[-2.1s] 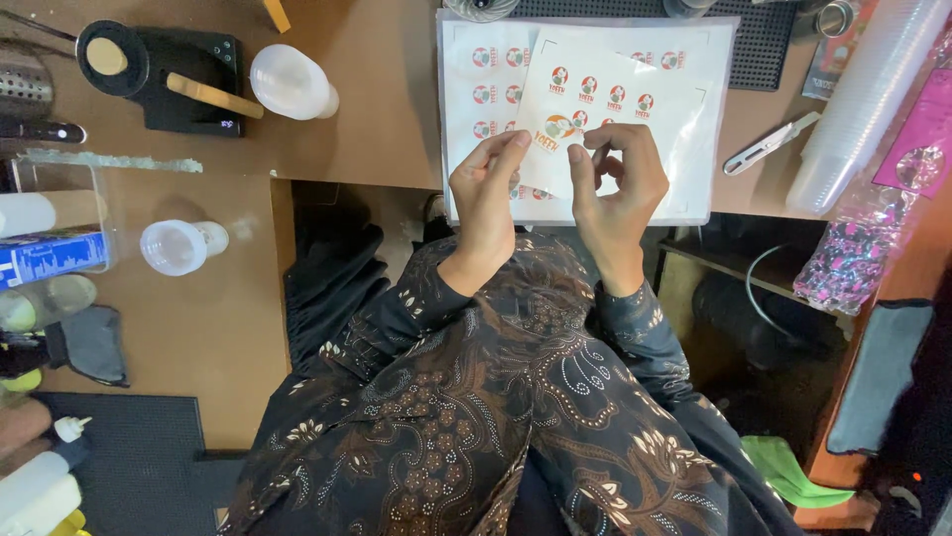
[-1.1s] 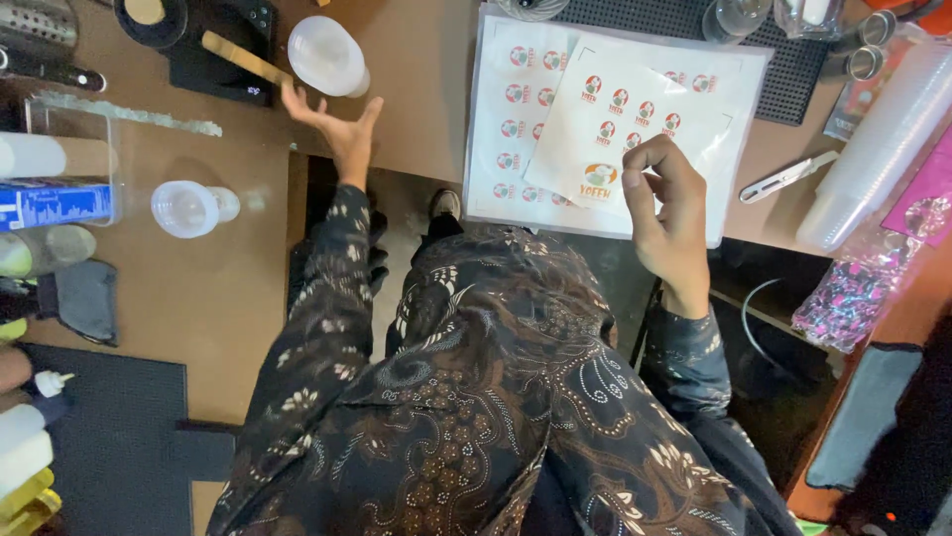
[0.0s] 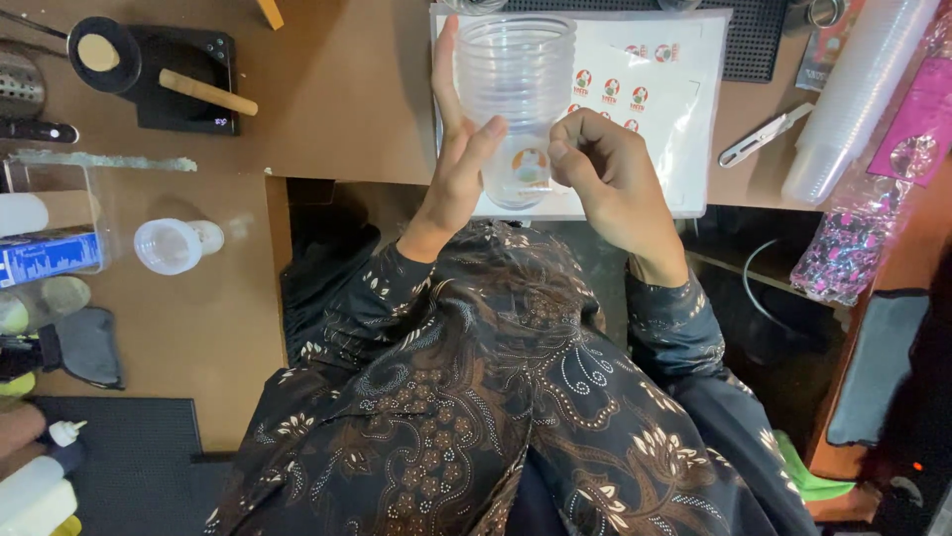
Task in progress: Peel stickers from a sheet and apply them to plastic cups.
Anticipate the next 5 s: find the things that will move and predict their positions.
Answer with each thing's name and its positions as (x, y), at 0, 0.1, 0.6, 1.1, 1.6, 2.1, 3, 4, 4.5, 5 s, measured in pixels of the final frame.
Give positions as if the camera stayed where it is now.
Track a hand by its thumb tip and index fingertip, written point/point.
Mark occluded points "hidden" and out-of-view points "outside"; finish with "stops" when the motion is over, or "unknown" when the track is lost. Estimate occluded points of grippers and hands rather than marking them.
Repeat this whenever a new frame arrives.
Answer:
stack of clear plastic cups: (515, 86) (516, 88) (513, 84) (510, 83) (490, 73) (483, 52) (441, 60) (513, 145) (468, 146) (388, 176)
single clear plastic cup: (516, 161) (516, 162) (515, 159) (514, 159) (503, 148) (509, 115) (485, 107) (567, 129) (531, 125) (451, 194)
clear sticker with red logo: (530, 168) (530, 168) (530, 168) (527, 164) (510, 142) (503, 130) (490, 106) (551, 154) (511, 143) (431, 223)
left hand: (500, 118)/(450, 27) (500, 118)/(449, 27) (527, 139)/(449, 20) (525, 131)/(445, 21) (503, 117)/(419, 16) (482, 94)/(399, 22) (424, 87)/(365, 43) (501, 180)/(516, 140) (471, 177)/(479, 130) (395, 214)/(356, 212)
right hand: (556, 144)/(560, 165) (557, 142)/(560, 163) (551, 138)/(559, 160) (548, 134)/(557, 158) (576, 127)/(568, 139) (501, 211)/(513, 129) (529, 191)/(536, 105) (521, 189)/(608, 81) (520, 149)/(542, 79) (413, 246)/(397, 164)

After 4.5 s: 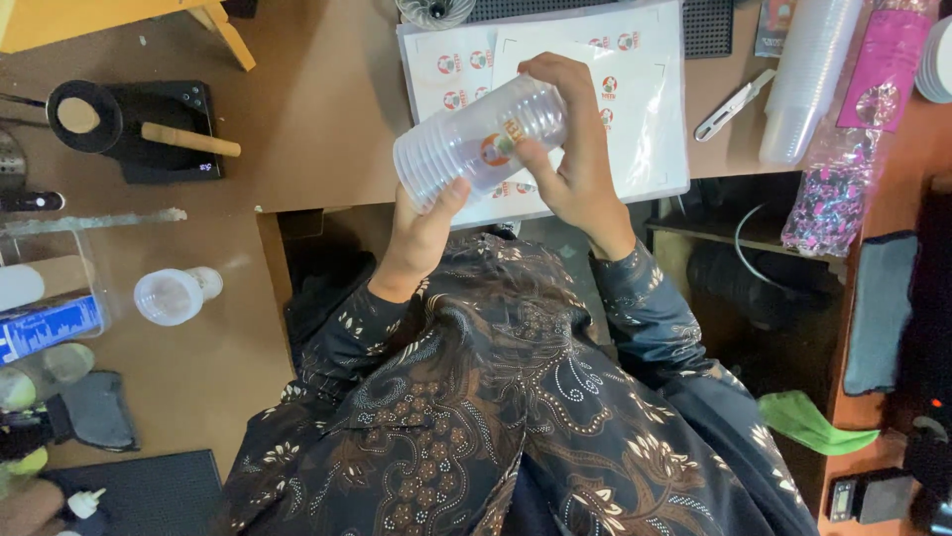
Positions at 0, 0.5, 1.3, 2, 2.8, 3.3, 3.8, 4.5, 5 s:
stack of clear plastic cups: (464, 149) (395, 190) (137, 393) (232, 348) (358, 116) (359, 128) (369, 122) stops
single clear plastic cup: (516, 124) (446, 203) (163, 286) (171, 288) stops
white sticker sheet with a few red logos: (610, 107) (610, 107) (610, 107) (610, 107) (610, 107) (596, 103) (606, 98) (674, 76) (631, 40)
clear sticker with red logo: (503, 141) (434, 231) hidden hidden hidden hidden hidden hidden hidden
clear sticker with red logo: (525, 72) (525, 72) (525, 72) (525, 72) (525, 72) (529, 62) (525, 71) (543, 112) (560, 108)
left hand: (467, 181)/(468, 136) (398, 228)/(359, 232) (174, 392)/(152, 392) (267, 341)/(259, 354) (376, 150)/(373, 134) (385, 151)/(373, 124) (469, 119)/(461, 115) (554, 66)/(558, 65) (542, 115)/(534, 135)
right hand: (514, 144)/(525, 76) (422, 255)/(392, 180) (180, 302)/(124, 269) (178, 312)/(109, 244) (523, 199)/(531, 191) (566, 180)/(553, 184) (581, 158)/(583, 159) (628, 189)/(630, 181) (673, 126)/(691, 115)

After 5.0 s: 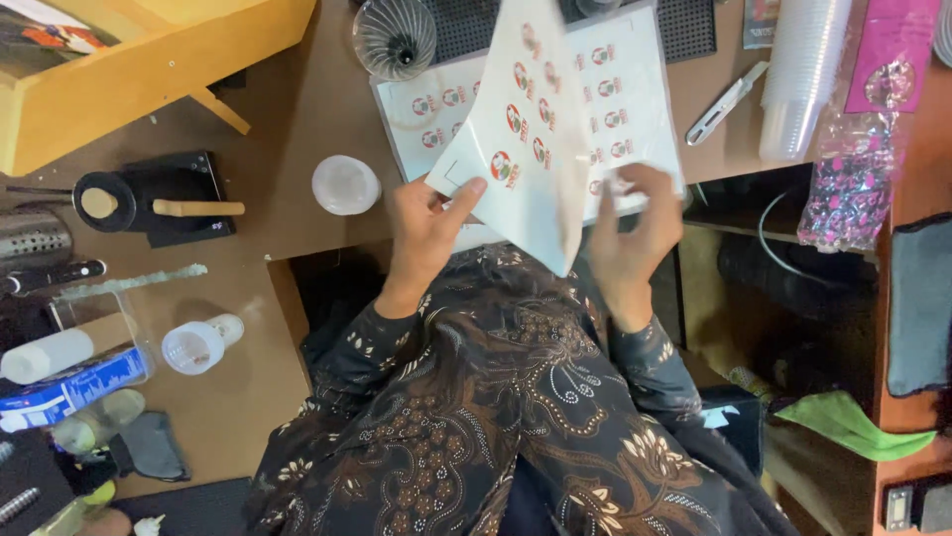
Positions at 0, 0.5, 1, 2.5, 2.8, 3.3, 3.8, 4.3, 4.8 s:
white sticker sheet with a few red logos: (524, 134) (475, 152) (460, 139) (462, 115) (458, 115) (455, 109) (456, 109) (445, 108) (588, 131)
clear sticker with red logo: (504, 168) hidden hidden (507, 194) (505, 191) (504, 189) (503, 188) (499, 170) (532, 176)
left hand: (477, 187)/(474, 203) (483, 199)/(499, 193) (481, 205)/(492, 192) (489, 216)/(496, 202) (490, 213)/(495, 200) (491, 214)/(495, 198) (487, 213)/(495, 199) (477, 209)/(483, 200) (527, 235)/(531, 220)
right hand: (609, 181)/(620, 173) (498, 205)/(505, 186) (506, 213)/(497, 200) (513, 217)/(507, 209) (510, 213)/(506, 206) (510, 211)/(503, 206) (510, 210)/(504, 209) (534, 210)/(521, 216) (559, 200)/(551, 206)

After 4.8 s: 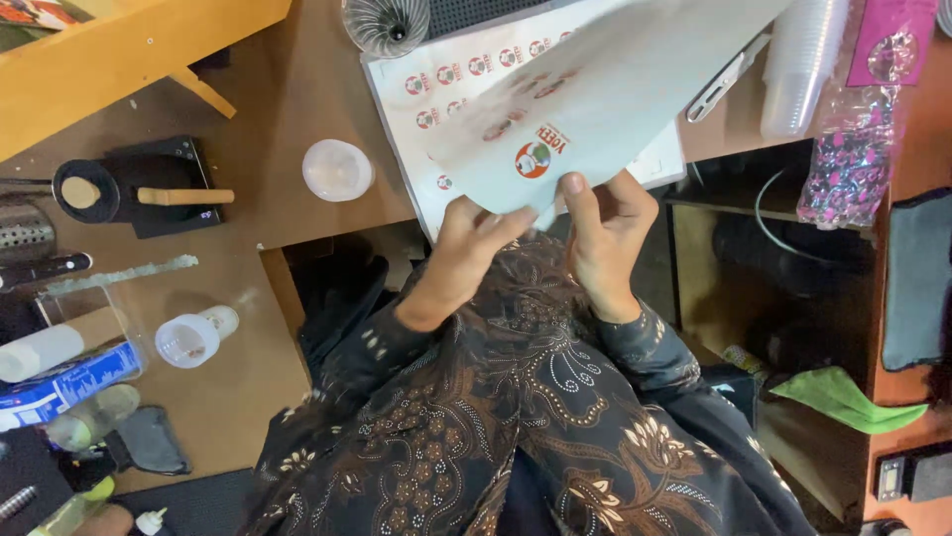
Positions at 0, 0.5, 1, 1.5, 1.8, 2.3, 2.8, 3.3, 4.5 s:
white sticker sheet with a few red logos: (602, 104) (575, 135) (592, 142) (608, 146) (599, 134) (564, 131) (591, 134) (690, 153) (671, 143)
clear sticker with red logo: (540, 153) (522, 192) (534, 199) (531, 200) (529, 200) (526, 200) (525, 183) (543, 190) (529, 210)
left hand: (539, 215)/(542, 199) (529, 221)/(526, 206) (536, 226)/(539, 215) (524, 230)/(538, 225) (516, 226)/(531, 219) (516, 225)/(527, 219) (521, 212)/(521, 209) (541, 217)/(538, 199) (517, 229)/(529, 227)
right hand: (570, 178)/(561, 185) (546, 223)/(540, 230) (562, 228)/(549, 231) (551, 229)/(538, 219) (545, 227)/(536, 217) (549, 229)/(541, 231) (551, 196)/(566, 176) (555, 218)/(556, 206) (540, 246)/(548, 244)

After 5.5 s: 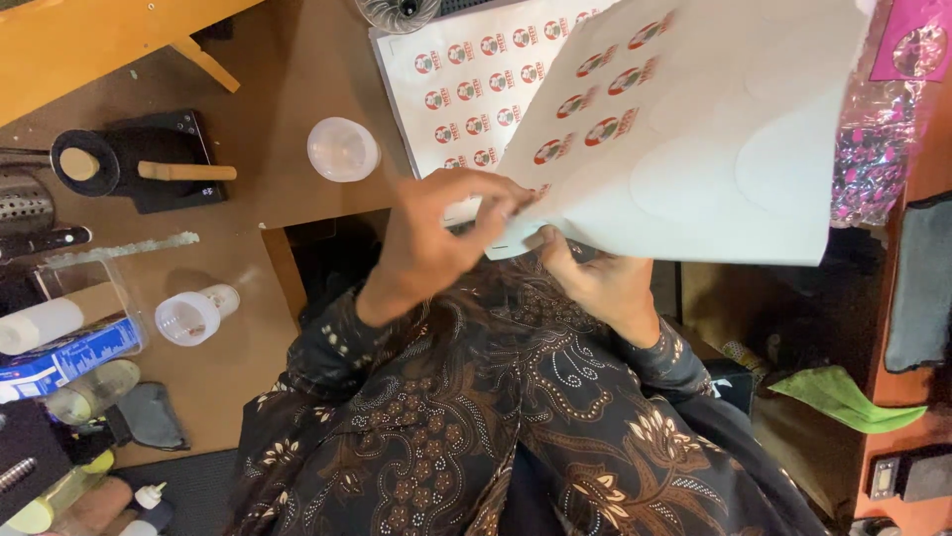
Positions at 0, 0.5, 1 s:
white sticker sheet with a few red logos: (684, 134) (554, 73) (530, 104)
clear sticker with red logo: (528, 199) (486, 110) (496, 202)
left hand: (507, 199)/(515, 208) (446, 134)/(454, 122) (488, 194)/(486, 201)
right hand: (551, 236)/(547, 217) (540, 169)/(541, 178) (532, 182)/(528, 209)

